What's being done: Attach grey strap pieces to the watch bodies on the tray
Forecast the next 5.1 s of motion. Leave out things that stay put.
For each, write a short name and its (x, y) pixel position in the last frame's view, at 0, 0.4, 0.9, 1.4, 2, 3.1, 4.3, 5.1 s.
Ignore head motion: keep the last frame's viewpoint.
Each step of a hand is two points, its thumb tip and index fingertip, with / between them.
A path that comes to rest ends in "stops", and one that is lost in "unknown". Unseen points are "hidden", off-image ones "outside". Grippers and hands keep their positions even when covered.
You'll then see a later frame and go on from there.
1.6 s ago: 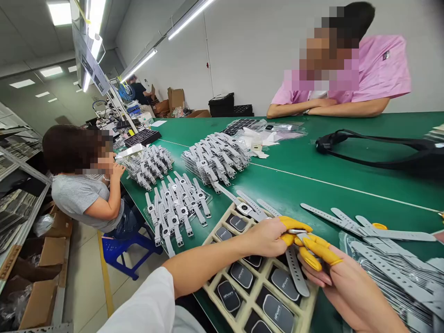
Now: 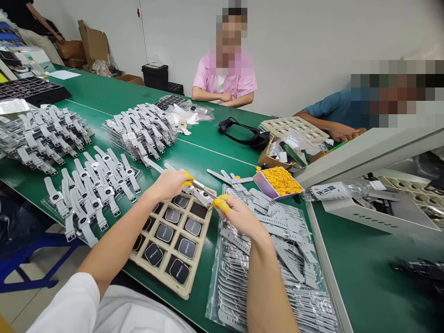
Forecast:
square smartwatch body: (203, 196) (196, 207) stops
square smartwatch body: (180, 201) hidden hidden hidden (180, 198) (199, 191) (194, 181) (201, 193)
grey strap pieces: hidden hidden (250, 200) (248, 182) (248, 188) (203, 200) (195, 203) (198, 211)
left hand: (185, 183)/(192, 182) (180, 195)/(184, 198) (184, 199)/(179, 199) (181, 200)/(176, 202) (176, 196)/(174, 199) (197, 191)/(210, 183) (198, 185)/(203, 175) (199, 196)/(211, 190)
right hand: (216, 201)/(219, 210) (221, 225)/(216, 221) (246, 199)/(248, 197) (251, 189)/(249, 187) (248, 180)/(244, 186) (203, 191)/(205, 199) (199, 192)/(199, 196) (202, 192)/(206, 198)

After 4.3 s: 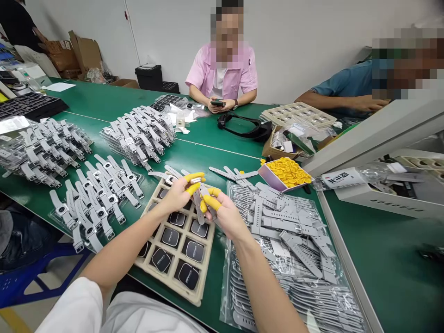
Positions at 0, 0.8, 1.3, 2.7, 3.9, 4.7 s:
square smartwatch body: (196, 182) (205, 195) (204, 185) (186, 200) stops
square smartwatch body: (164, 193) (164, 193) hidden (165, 190) (205, 185) (205, 192)
grey strap pieces: (199, 205) (203, 214) (199, 211) hidden hidden hidden
grey strap pieces: hidden hidden hidden (260, 199) (275, 191) (212, 202)
left hand: (200, 187)/(205, 176) (202, 198)/(214, 191) (198, 191)/(207, 177) (164, 194)/(165, 192) (210, 185)/(204, 184) (204, 195)/(217, 187)
right hand: (202, 194)/(203, 198) (205, 194)/(210, 200) (206, 190)/(206, 192) (257, 207)/(253, 200) (279, 177)/(284, 180) (208, 193)/(212, 199)

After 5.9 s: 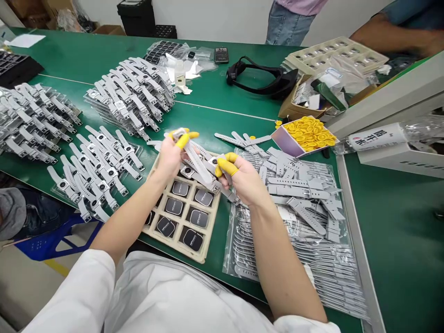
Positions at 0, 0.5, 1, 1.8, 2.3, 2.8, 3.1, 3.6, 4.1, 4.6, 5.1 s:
square smartwatch body: (178, 135) (211, 159) (210, 158) (210, 163) (190, 154) (164, 162) stops
square smartwatch body: (204, 197) (204, 197) (204, 197) (204, 197) (204, 197) (204, 197) (204, 197) (205, 194) (207, 166) (210, 159) (209, 159)
grey strap pieces: (200, 164) (209, 183) (208, 183) (210, 185) (208, 164) hidden hidden hidden hidden hidden hidden
grey strap pieces: hidden hidden hidden hidden hidden hidden hidden (270, 163) (284, 153) (216, 173) (215, 172)
left hand: (190, 133)/(188, 130) (206, 164)/(224, 156) (205, 162)/(225, 154) (209, 166)/(223, 158) (185, 151)/(189, 146) (158, 160)/(158, 163) (159, 153)/(157, 153) (202, 202)/(205, 193) (215, 173)/(210, 169) (202, 163)/(218, 152) (202, 162)/(218, 152)
right hand: (214, 157)/(219, 168) (210, 163)/(214, 169) (211, 161)/(214, 168) (210, 164)/(215, 167) (213, 168)/(213, 175) (271, 166)/(267, 160) (265, 164)/(267, 158) (268, 161)/(269, 161) (290, 137)/(277, 141) (207, 161)/(208, 168) (213, 161)/(213, 167)

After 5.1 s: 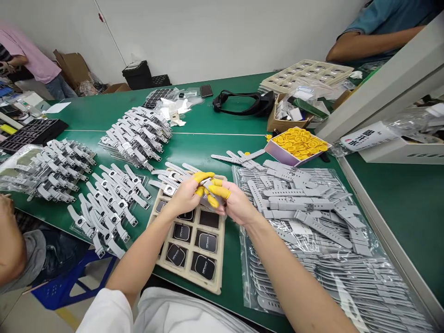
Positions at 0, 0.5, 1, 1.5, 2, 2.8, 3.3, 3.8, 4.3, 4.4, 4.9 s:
square smartwatch body: (206, 183) (208, 181) (207, 185) (178, 166) (205, 183) (211, 184) (207, 181) (192, 180) (208, 217) stops
grey strap pieces: (212, 195) (212, 195) (212, 195) (199, 180) (209, 209) (210, 208) (203, 212) (209, 187) (226, 223) (228, 227) (228, 227)
left hand: (201, 187)/(214, 176) (202, 185)/(214, 174) (203, 186)/(215, 182) (183, 163)/(180, 163) (206, 186)/(214, 176) (205, 187)/(216, 178) (206, 187)/(213, 175) (172, 180)/(179, 180) (194, 206)/(196, 208) (194, 205)/(194, 204) (180, 214)/(183, 214)
right hand: (208, 186)/(210, 191) (210, 183)/(212, 187) (204, 188)/(211, 192) (201, 184)/(206, 196) (201, 187)/(206, 193) (207, 185)/(213, 188) (206, 182)/(208, 187) (216, 198)/(223, 203) (244, 226)/(244, 229) (247, 217)/(249, 220) (254, 191)/(260, 186)

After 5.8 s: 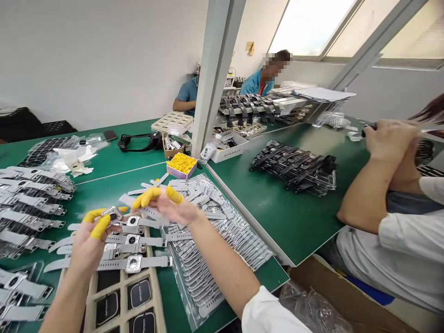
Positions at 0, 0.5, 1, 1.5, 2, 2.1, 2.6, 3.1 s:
square smartwatch body: (111, 215) (112, 223) (116, 227) (113, 230) (110, 233) (110, 233) (110, 238) (82, 241)
grey strap pieces: (141, 205) (127, 240) (135, 239) (140, 242) (136, 241) (135, 241) (136, 246) (131, 245)
left hand: (110, 215)/(109, 212) (121, 230)/(121, 222) (118, 236)/(126, 219) (117, 237)/(127, 219) (118, 237)/(129, 218) (119, 236)/(129, 217) (124, 236)/(134, 224) (102, 228)/(108, 224)
right hand: (152, 191)/(146, 205) (109, 231)/(117, 234) (112, 230)/(122, 235) (114, 229)/(125, 237) (116, 232)/(127, 236) (118, 230)/(126, 234) (113, 237)/(130, 241) (113, 241)/(130, 247)

